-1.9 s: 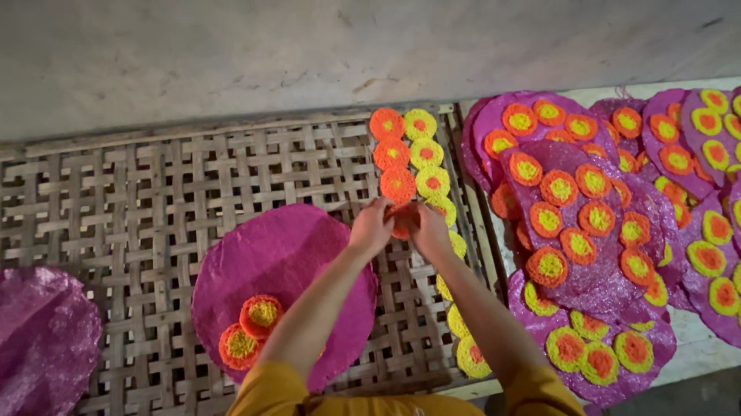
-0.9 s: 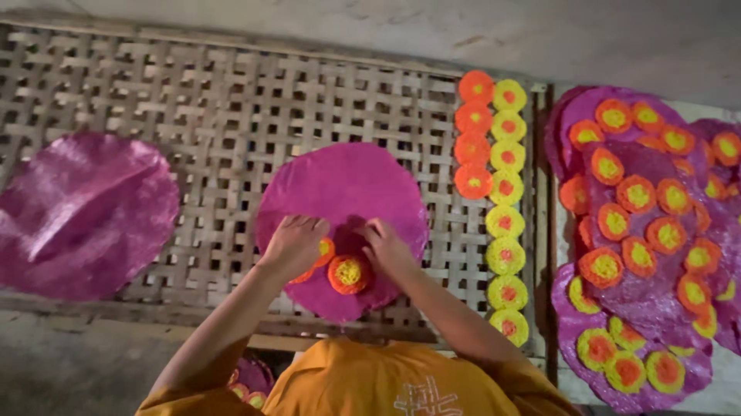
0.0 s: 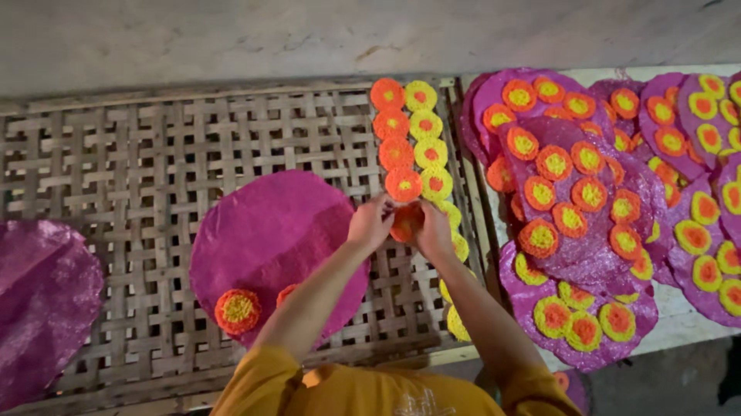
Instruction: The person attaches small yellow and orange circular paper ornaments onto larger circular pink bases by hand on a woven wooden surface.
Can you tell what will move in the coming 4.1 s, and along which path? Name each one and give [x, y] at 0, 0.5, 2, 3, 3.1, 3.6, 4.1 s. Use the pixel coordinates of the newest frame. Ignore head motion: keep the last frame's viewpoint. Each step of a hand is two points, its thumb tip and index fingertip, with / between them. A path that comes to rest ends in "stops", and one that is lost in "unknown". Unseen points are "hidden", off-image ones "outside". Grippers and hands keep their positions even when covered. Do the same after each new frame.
orange ornament with yellow center: [405, 222] [385, 221] stops
orange ornament with yellow center: [289, 297] [289, 297] [396, 255] [385, 253] stops
orange ornament with yellow center: [237, 311] [237, 311] [237, 311] [243, 332] [301, 314] [386, 285] [391, 288]
left hand: [393, 215]/[391, 205] [340, 249]/[345, 234] [385, 262]/[380, 239] [251, 337]/[239, 323] [297, 333]/[282, 311] [373, 284]/[371, 268] [344, 277]/[344, 262]
right hand: [414, 220]/[413, 206] [378, 253]/[377, 232] [412, 254]/[411, 230] [297, 311]/[292, 310] [323, 301]/[312, 305] [399, 288]/[396, 266] [402, 287]/[404, 267]

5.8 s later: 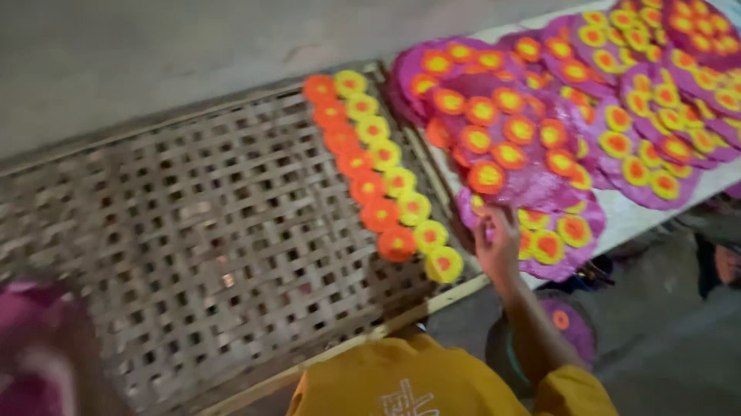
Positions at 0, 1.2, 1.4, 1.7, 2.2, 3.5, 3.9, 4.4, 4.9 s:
bright pink round sheet: [35, 341] hidden hidden outside stops
dark magenta round sheet: [486, 133] [506, 150] [520, 139] [392, 177] [235, 292] stops
orange ornament with yellow center: [509, 157] [509, 157] [509, 157] [509, 157] [509, 157] [373, 285] [388, 274] hidden hidden
orange ornament with yellow center: [509, 102] [509, 102] [509, 102] [509, 102] [509, 102] [509, 102] [509, 102] [509, 102] [272, 249]
left hand: [92, 309]/[46, 311] [471, 108]/[460, 108] [480, 93]/[467, 93] [324, 152]/[314, 161] [158, 306]/[148, 306] [342, 275]/[343, 266] [343, 272]/[343, 259] [228, 265]/[208, 254] [251, 260]/[236, 246]
right hand: [482, 219]/[481, 212] [561, 139]/[566, 138] [598, 117]/[606, 115] [488, 154]/[493, 151] [317, 257]/[319, 253] [379, 280]/[379, 271] [397, 272]/[397, 254] [298, 273]/[291, 259] [253, 281]/[246, 247]

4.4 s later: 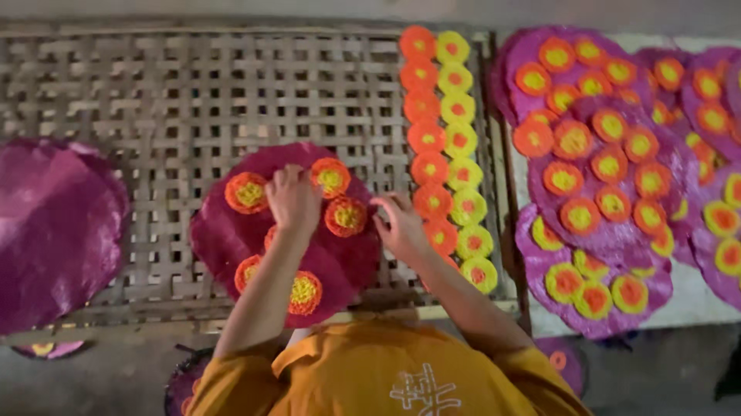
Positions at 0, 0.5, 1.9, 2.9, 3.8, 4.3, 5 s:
orange ornament with yellow center: [329, 178] [344, 186] [390, 22] [406, 21] stops
orange ornament with yellow center: [315, 187] [315, 187] [315, 187] [343, 187] [403, 64] [410, 51] [410, 51]
orange ornament with yellow center: [345, 216] [345, 216] [345, 216] [345, 216] [345, 216] [345, 216] [394, 199]
left hand: [319, 187]/[305, 171] [336, 192]/[328, 174] [378, 13]/outside [339, 198]/[337, 185] [390, 59]/[397, 46] [381, 77]/[384, 68] [393, 205]/[387, 190]
right hand: [378, 219]/[377, 204] [334, 211]/[340, 177] [400, 19]/outside [358, 182]/[353, 160] [412, 59]/[413, 53] [404, 68]/[407, 50] [404, 175]/[398, 162]

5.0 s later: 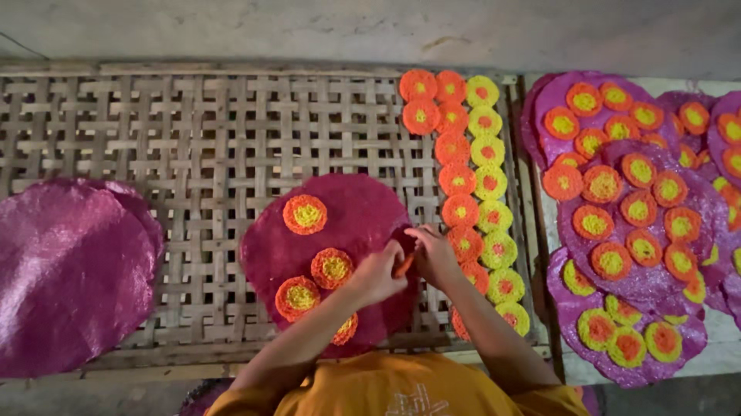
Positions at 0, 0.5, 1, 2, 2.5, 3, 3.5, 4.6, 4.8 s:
orange ornament with yellow center: [404, 262] [436, 178] [421, 148] [429, 139] stops
orange ornament with yellow center: [304, 214] [304, 214] [304, 214] [306, 225] [275, 245] [410, 179] [431, 166] stops
orange ornament with yellow center: [332, 268] [332, 268] [332, 268] [332, 268] [332, 268] [332, 268] hidden [322, 285] [321, 266]
left hand: [403, 276]/[397, 259] [419, 180]/[420, 164] [409, 145]/[413, 127] [296, 223]/[302, 207] [273, 245]/[268, 235] [400, 176]/[398, 160] [415, 169]/[417, 152] [321, 293]/[320, 279] [332, 273]/[328, 259]
right hand: [415, 244]/[409, 230] [442, 180]/[431, 171] [430, 140]/[432, 130] [344, 227]/[334, 205] [343, 225]/[334, 202] [416, 177]/[400, 172] [437, 168]/[441, 152] [364, 244]/[356, 227] [366, 241]/[362, 238]

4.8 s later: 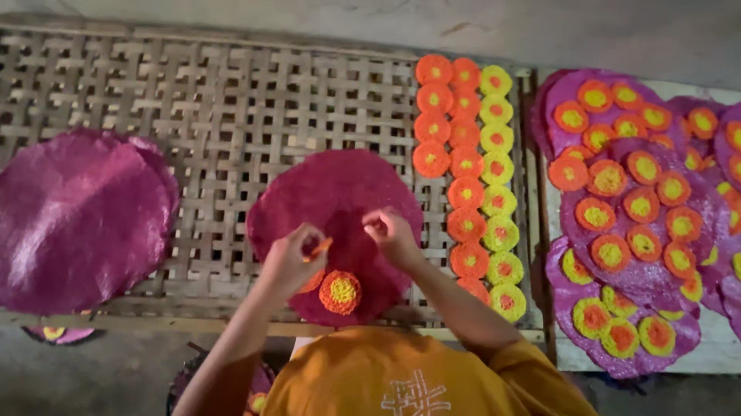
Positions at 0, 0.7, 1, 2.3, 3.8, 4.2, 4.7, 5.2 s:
orange ornament with yellow center: [318, 248] [439, 195] [440, 184] stops
orange ornament with yellow center: [340, 291] [340, 291] [340, 291] [435, 227] [442, 215] stops
orange ornament with yellow center: [310, 281] [310, 281] [310, 281] [310, 281] [307, 294] [418, 251] [433, 248] [450, 252]
left hand: [329, 256]/[326, 242] [430, 184]/[431, 172] [391, 208]/[397, 195] [429, 216]/[429, 201] [306, 289]/[306, 275] [405, 249]/[412, 230] [424, 246]/[429, 227] [268, 218]/[254, 208]
right hand: [365, 226]/[361, 223] [453, 189]/[456, 171] [419, 210]/[418, 194] [447, 223]/[439, 211] [364, 247]/[359, 227] [433, 246]/[424, 241] [444, 249]/[451, 229] [425, 269]/[432, 253]

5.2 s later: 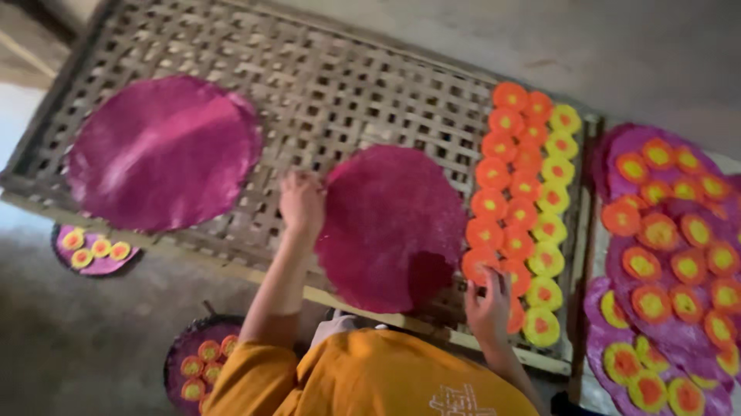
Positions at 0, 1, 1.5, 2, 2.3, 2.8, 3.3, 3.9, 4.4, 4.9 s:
dark magenta round sheet: [388, 229] [217, 153] hidden hidden hidden hidden hidden hidden [222, 214] [222, 214]
pink round sheet with orange ornaments: [683, 268] [683, 268] [683, 268] [700, 276] [702, 274] [709, 294] [704, 298] [655, 286] [380, 234] [366, 224]
orange ornament with yellow center: [621, 218] [621, 218] [621, 218] [641, 220] [712, 268] [686, 284] stops
left hand: [325, 192]/[315, 180] [228, 162]/[186, 147] [576, 239]/[583, 223] [647, 217]/[634, 204] [709, 275]/[699, 251] [658, 264]/[647, 250] [665, 265]/[652, 247] [594, 239]/[585, 221] [319, 198]/[308, 173] [407, 252]/[403, 232]
right hand: [473, 276]/[483, 262] [573, 303]/[580, 295] outside outside outside outside outside outside [461, 247]/[464, 239] [447, 272]/[450, 267]

